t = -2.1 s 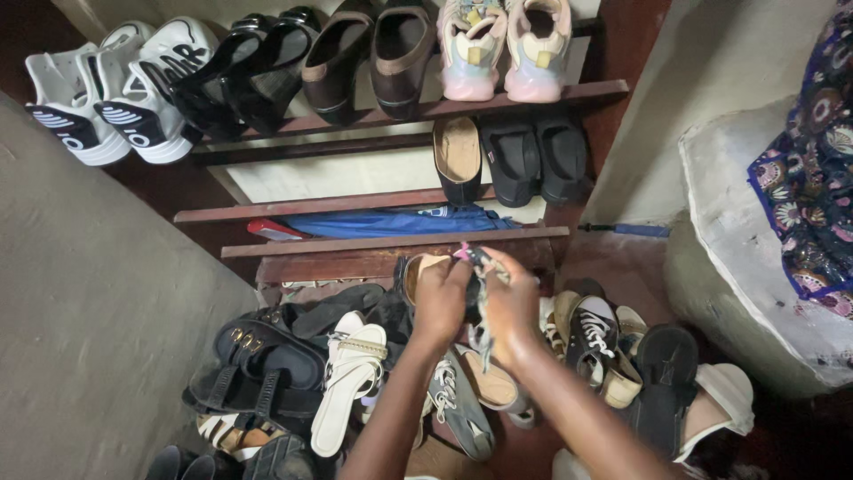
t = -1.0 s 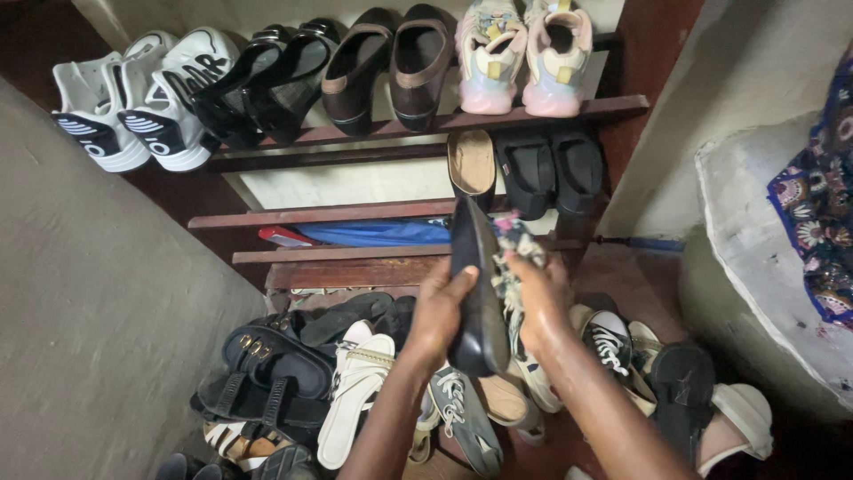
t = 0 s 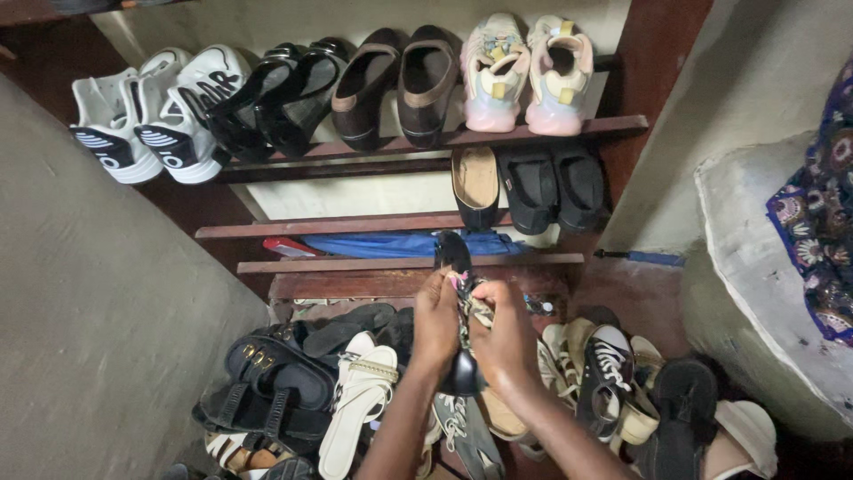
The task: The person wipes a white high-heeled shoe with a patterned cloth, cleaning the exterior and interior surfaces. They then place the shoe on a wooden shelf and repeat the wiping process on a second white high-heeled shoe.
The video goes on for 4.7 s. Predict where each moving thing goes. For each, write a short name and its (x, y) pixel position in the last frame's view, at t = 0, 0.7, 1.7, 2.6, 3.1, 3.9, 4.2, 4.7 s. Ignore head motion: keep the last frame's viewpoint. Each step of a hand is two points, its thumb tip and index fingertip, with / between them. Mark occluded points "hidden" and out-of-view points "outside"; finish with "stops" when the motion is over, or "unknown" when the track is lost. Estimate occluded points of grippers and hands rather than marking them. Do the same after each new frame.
black flat shoe with tan insole: (458, 313) (500, 340) (507, 364) (492, 361) (497, 356) (526, 290) (516, 294) (467, 276)
patterned cloth: (472, 304) (519, 269) (534, 272) (511, 271) (540, 270) (622, 259) (612, 274) (584, 285)
left hand: (452, 276)/(470, 274) (501, 289)/(516, 299) (522, 298)/(534, 315) (483, 264)/(516, 256) (510, 280)/(521, 309) (496, 336)/(463, 275) (464, 334)/(449, 274) (405, 294)/(405, 285)
right hand: (475, 311)/(484, 294) (526, 280)/(532, 271) (540, 281)/(554, 261) (503, 283)/(511, 244) (533, 259)/(535, 244) (637, 233)/(644, 223) (624, 242)/(615, 236) (603, 248)/(588, 245)

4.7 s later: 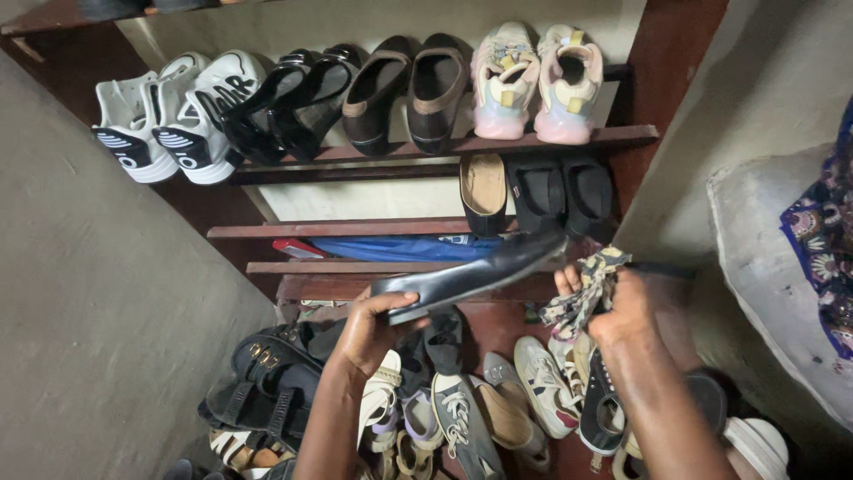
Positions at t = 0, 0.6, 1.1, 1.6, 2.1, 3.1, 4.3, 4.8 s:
black flat shoe with tan insole: (469, 276) (398, 248) (429, 194) (447, 180) (449, 185) (447, 193) stops
patterned cloth: (586, 289) (556, 295) (562, 288) (580, 293) (586, 289) (596, 289) (541, 319) (502, 299)
pale grey pointed shoe with buckle: (503, 417) (503, 417) (503, 417) (503, 417) (503, 417) (503, 417) (517, 302) (492, 283)
left hand: (407, 294)/(408, 285) (401, 277)/(391, 281) (431, 225)/(394, 221) (450, 211)/(415, 192) (457, 220)/(421, 192) (531, 424)/(516, 417) (505, 345)/(508, 319) (422, 300)/(460, 288)
right hand: (606, 253)/(591, 250) (578, 262)/(565, 259) (584, 255)/(570, 250) (605, 257)/(591, 251) (615, 254)/(598, 249) (625, 249)/(611, 246) (509, 302)/(525, 271) (486, 304)/(527, 241)

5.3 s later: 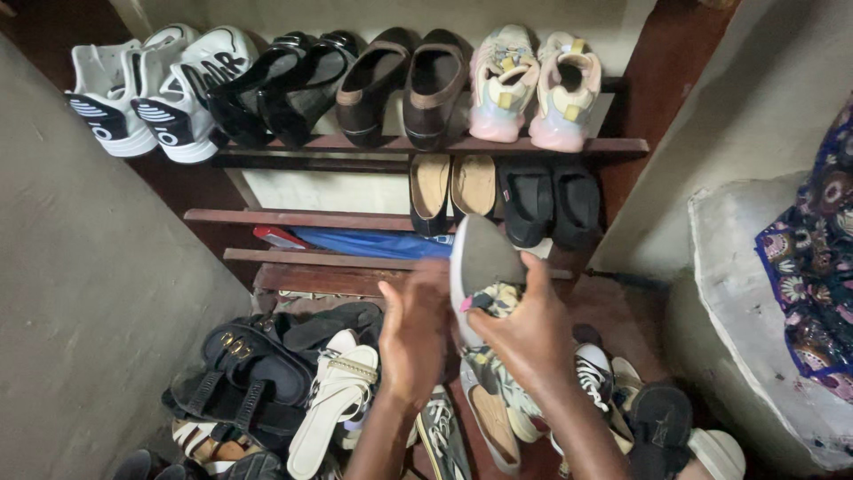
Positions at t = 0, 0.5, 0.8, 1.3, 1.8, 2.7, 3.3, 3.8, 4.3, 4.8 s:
patterned cloth: (493, 309) (491, 312) (492, 321) (486, 329) (485, 297) (517, 309) (494, 276) (436, 301) (417, 333) (433, 318)
pale grey pointed shoe with buckle: (482, 287) (483, 294) (478, 297) (469, 300) (480, 278) (421, 320) (416, 322) (417, 331) (414, 320) (407, 324)
left hand: (377, 286)/(441, 262) (374, 284)/(432, 273) (374, 298)/(439, 283) (375, 293)/(450, 290) (475, 365)/(428, 284) (398, 314)/(434, 311) (343, 297)/(421, 293) (348, 301)/(409, 294) (356, 292)/(417, 285) (343, 292)/(410, 288)
right hand: (472, 303)/(524, 250) (468, 300)/(521, 251) (467, 294)/(520, 254) (461, 294)/(499, 261) (460, 286)/(518, 265) (543, 280)/(541, 264) (521, 280)/(532, 280) (468, 287)/(455, 261) (425, 317)/(439, 269) (420, 322)/(438, 297)

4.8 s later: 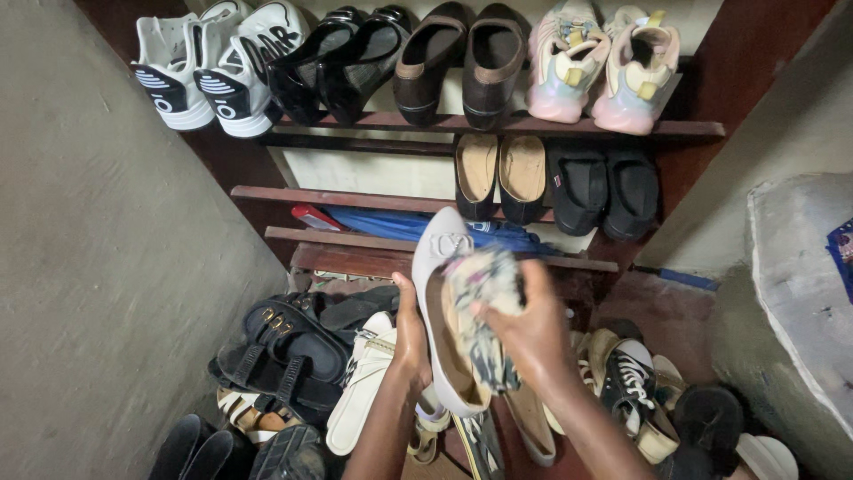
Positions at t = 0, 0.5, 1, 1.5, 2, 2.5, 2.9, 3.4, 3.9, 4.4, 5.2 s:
patterned cloth: (486, 309) (463, 307) (495, 310) (472, 307) (505, 308) (483, 298) (464, 286) (466, 292) (467, 298) (479, 304) (498, 315)
pale grey pointed shoe with buckle: (449, 313) (467, 316) (497, 335) (477, 332) (504, 343) (474, 324) (458, 314) (499, 338) (446, 304) (492, 325) (487, 306)
left hand: (392, 276)/(457, 277) (424, 281)/(473, 289) (461, 289)/(501, 296) (438, 286)/(478, 292) (471, 291)/(509, 310) (440, 282)/(482, 288) (422, 275)/(468, 280) (470, 288)/(495, 295) (412, 276)/(452, 279) (462, 286)/(493, 297) (445, 282)/(487, 285)
right hand: (474, 312)/(491, 288) (478, 341)/(454, 302) (501, 312)/(507, 298) (490, 331)/(467, 296) (502, 313)/(508, 290) (498, 328)/(488, 310) (478, 339)/(458, 311) (507, 315)/(506, 298) (476, 353)/(452, 317) (505, 319)/(504, 289) (494, 319)/(498, 283)

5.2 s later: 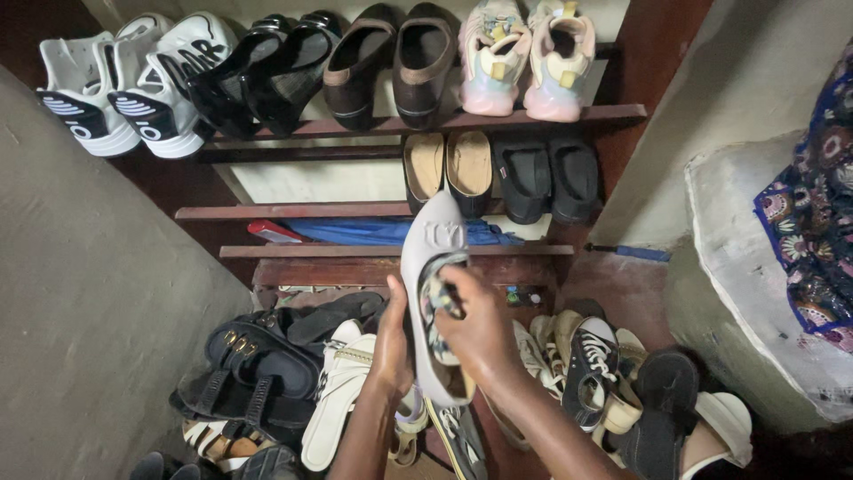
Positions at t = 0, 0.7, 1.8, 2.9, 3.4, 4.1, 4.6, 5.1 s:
patterned cloth: (443, 307) (438, 324) (433, 304) (477, 268) (448, 337) (471, 286) (453, 356) (468, 272)
pale grey pointed shoe with buckle: (435, 299) (437, 291) (414, 277) (440, 279) (460, 283) (457, 271) (454, 300) (452, 278)
left hand: (389, 281)/(434, 279) (399, 283)/(433, 299) (382, 272)/(405, 288) (413, 285)/(418, 276) (430, 297)/(433, 287) (426, 283)/(425, 273) (423, 300)/(414, 281) (412, 285)/(426, 282)
right hand: (439, 311)/(439, 275) (436, 337)/(426, 292) (435, 354)/(415, 332) (476, 281)/(489, 257) (432, 359)/(410, 330) (451, 300)/(455, 270) (465, 360)/(463, 354) (475, 281)/(479, 252)

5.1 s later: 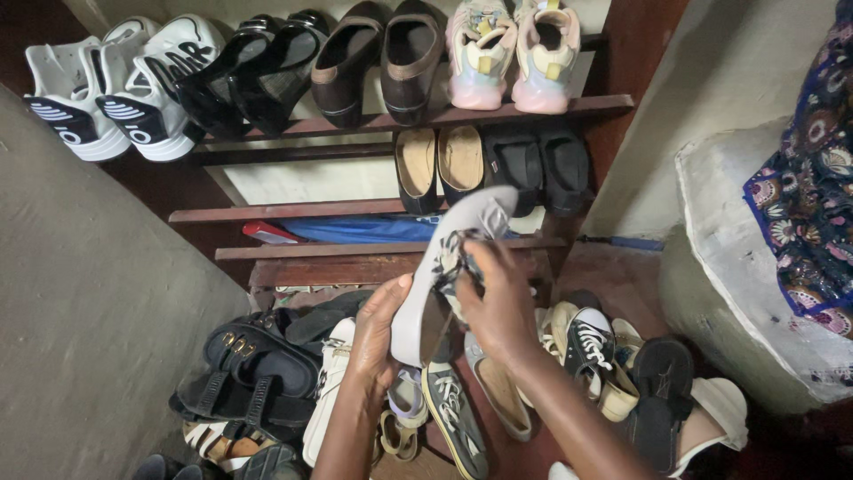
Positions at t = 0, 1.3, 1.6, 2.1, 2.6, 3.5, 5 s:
patterned cloth: (457, 267) (499, 302) (500, 299) (491, 305) (485, 308) (463, 352) (459, 273)
pale grey pointed shoe with buckle: (443, 273) (444, 252) (447, 253) (452, 263) (448, 289) (389, 295) (387, 342)
left hand: (402, 281)/(417, 278) (379, 276)/(423, 269) (379, 277)/(425, 271) (398, 283)/(435, 279) (388, 281)/(390, 270) (377, 278)/(393, 268) (411, 279)/(472, 272)
right hand: (464, 275)/(468, 246) (494, 268)/(498, 261) (500, 242)/(497, 242) (489, 252)/(484, 260) (475, 272)/(481, 269) (435, 309)/(441, 316) (468, 278)/(472, 265)

